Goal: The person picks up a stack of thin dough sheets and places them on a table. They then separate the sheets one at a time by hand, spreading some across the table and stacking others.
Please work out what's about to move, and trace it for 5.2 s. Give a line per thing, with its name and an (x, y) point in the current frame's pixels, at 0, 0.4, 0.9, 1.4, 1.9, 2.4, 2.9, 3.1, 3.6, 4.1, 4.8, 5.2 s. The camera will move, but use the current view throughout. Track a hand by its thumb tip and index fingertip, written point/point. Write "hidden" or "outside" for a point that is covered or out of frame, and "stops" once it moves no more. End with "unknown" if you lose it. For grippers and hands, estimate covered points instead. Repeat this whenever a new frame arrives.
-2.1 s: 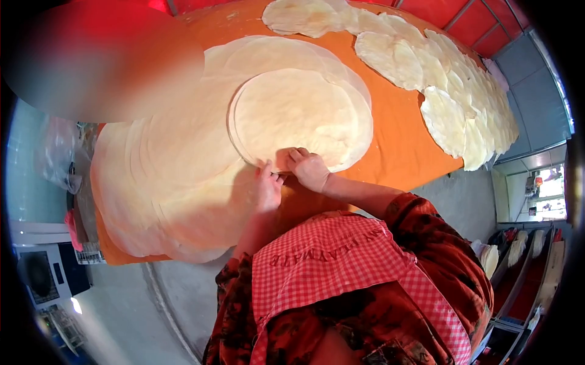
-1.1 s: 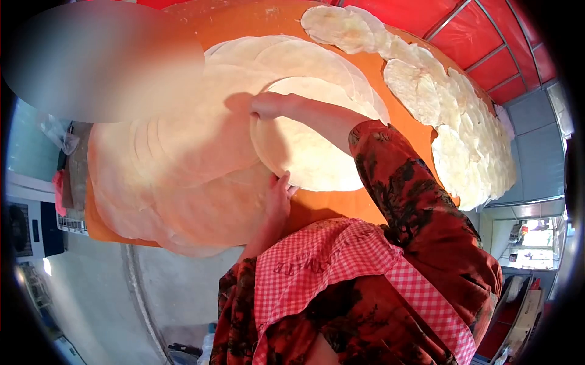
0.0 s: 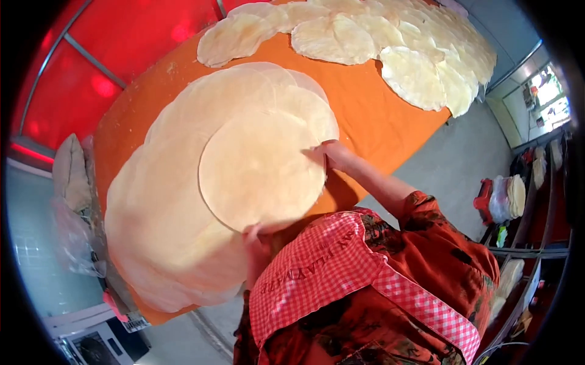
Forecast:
thick round stack of dough sheets: (262, 173) (263, 174) (266, 171) (265, 184) (262, 188) (323, 164) (328, 163) (327, 164) (327, 167) (336, 147) (341, 153) (353, 141)
left hand: (263, 227)/(262, 225) (262, 229)/(253, 221) (257, 227)/(253, 223) (255, 232)/(253, 225) (244, 233)/(252, 223) (285, 205)/(283, 201) (289, 196)/(279, 199) (294, 194)/(275, 205) (299, 203)/(299, 199) (276, 210)/(285, 200) (314, 184)/(292, 179) (321, 159)/(313, 149)
right hand: (314, 149)/(309, 146) (268, 148)/(264, 124) (331, 162)/(328, 172) (308, 146)/(307, 154) (304, 158)/(307, 155) (363, 133)/(360, 136) (362, 135)/(365, 140) (360, 137)/(366, 139) (352, 215)/(340, 196) (348, 118)/(339, 110) (372, 125)/(372, 125) (386, 131)/(383, 128)

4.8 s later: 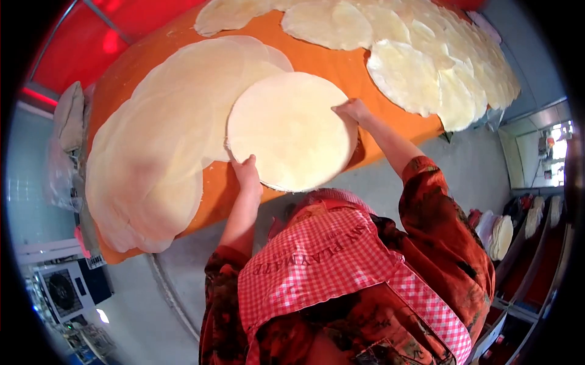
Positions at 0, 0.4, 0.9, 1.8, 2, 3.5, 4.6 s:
thick round stack of dough sheets: (292, 130) (296, 122) (308, 127) (302, 137) (302, 136) (349, 109) (342, 110)
left hand: (254, 156)/(236, 147) (250, 128)/(250, 118) (274, 154)/(265, 140) (264, 158)/(264, 152) (266, 156)/(260, 147) (228, 157)/(227, 154) (185, 92)/(182, 85)
right hand: (335, 108)/(338, 108) (349, 118)/(348, 114) (374, 107)/(363, 111) (347, 113)/(346, 114) (348, 114)/(347, 112) (347, 63)/(351, 57) (263, 62)/(267, 58)

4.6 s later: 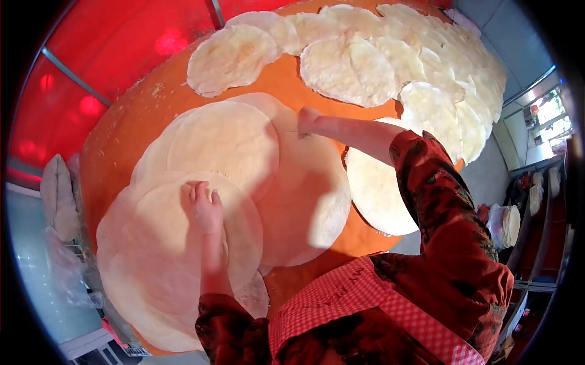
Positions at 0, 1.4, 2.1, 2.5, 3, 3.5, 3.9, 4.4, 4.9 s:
thick round stack of dough sheets: (379, 182) (379, 182) (379, 182) (401, 180) (407, 181) (385, 185) (377, 193) (318, 263) (318, 263)
loose bunch of thin dough sheets: (274, 173) (126, 191) (196, 203) (196, 203) (196, 203) (196, 203) (196, 203) hidden hidden
left hand: (214, 193)/(206, 184) (173, 297)/(183, 276) (316, 269)/(317, 262) (376, 232)/(373, 232) (369, 204)/(366, 203) (345, 203)/(340, 195) (298, 248)/(279, 240) (162, 296)/(158, 294) (149, 293)/(141, 292)
right hand: (300, 138)/(302, 128) (191, 172)/(198, 163) (433, 211)/(436, 213) (440, 209)/(433, 207) (440, 205)/(434, 199) (418, 209)/(415, 210) (420, 215)/(425, 214) (208, 311)/(186, 300) (194, 297)/(185, 290)

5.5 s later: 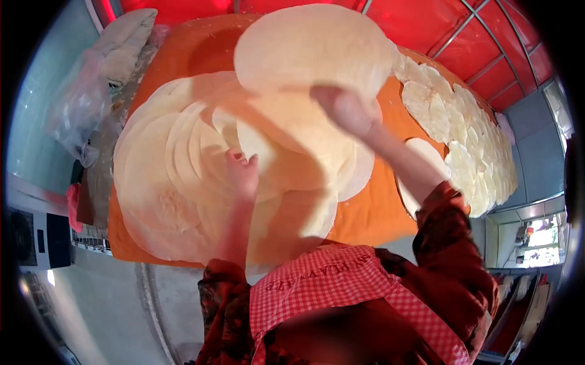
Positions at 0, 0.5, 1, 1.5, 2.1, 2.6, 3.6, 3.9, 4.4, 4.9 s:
thin stack of round dough sheets: (313, 59) (309, 106) (304, 103) (302, 125) (298, 131) (311, 103) (253, 171) (253, 186) (268, 172) (286, 57)
left hand: (253, 155)/(239, 149) (281, 143)/(278, 141) (278, 139)/(277, 134) (267, 172)/(266, 169) (269, 160)/(269, 161) (254, 137)/(253, 140) (231, 230)/(232, 227) (232, 235)/(234, 222) (231, 224)/(241, 218) (227, 193)/(219, 189)
right hand: (321, 100)/(319, 98) (298, 144)/(292, 134) (308, 141)/(303, 124) (315, 166)/(310, 161) (299, 167)/(296, 161) (345, 91)/(336, 86) (283, 207)/(279, 204) (277, 229)/(273, 222) (270, 211)/(267, 200) (306, 94)/(289, 89)

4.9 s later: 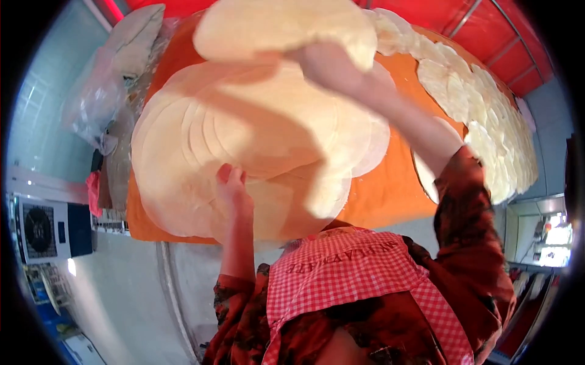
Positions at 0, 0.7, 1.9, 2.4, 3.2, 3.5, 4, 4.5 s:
thin stack of round dough sheets: (285, 32) (272, 118) (240, 70) (245, 119) (231, 118) (229, 123) (206, 70) (246, 69)
left hand: (237, 167)/(230, 164) (238, 160)/(236, 157) (212, 156)/(209, 151) (218, 156)/(219, 152) (203, 160)/(201, 159) (203, 160)/(202, 157) (187, 155)/(185, 150) (225, 152)/(228, 152)
right hand: (306, 65)/(290, 62) (270, 164)/(267, 153) (262, 76)/(256, 75) (241, 164)/(240, 156) (233, 159)/(232, 156) (223, 167)/(222, 159) (235, 77)/(234, 75) (274, 74)/(268, 70)

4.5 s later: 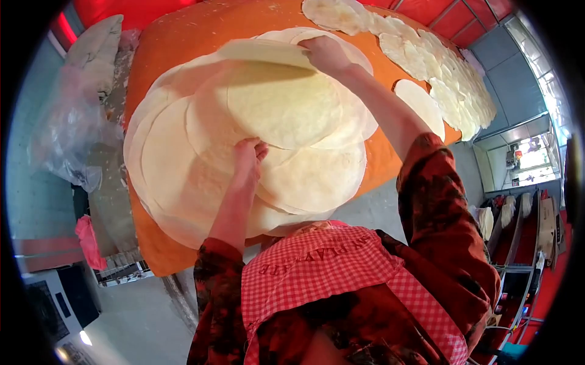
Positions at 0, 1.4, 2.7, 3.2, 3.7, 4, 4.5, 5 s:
thin stack of round dough sheets: (274, 53) (245, 88) (322, 71) (331, 102) (335, 94) (331, 98) (330, 99) (329, 92)
left hand: (256, 139)/(260, 139) (221, 166)/(209, 165) (288, 143)/(287, 141) (300, 135)/(303, 136) (295, 132)/(302, 136) (294, 132)/(303, 133) (293, 130)/(304, 131) (293, 121)/(302, 126)
right hand: (307, 55)/(297, 53) (273, 135)/(268, 132) (340, 114)/(328, 107) (337, 142)/(333, 130) (338, 127)/(326, 117) (336, 134)/(327, 125) (332, 136)/(328, 127) (333, 122)/(329, 117)

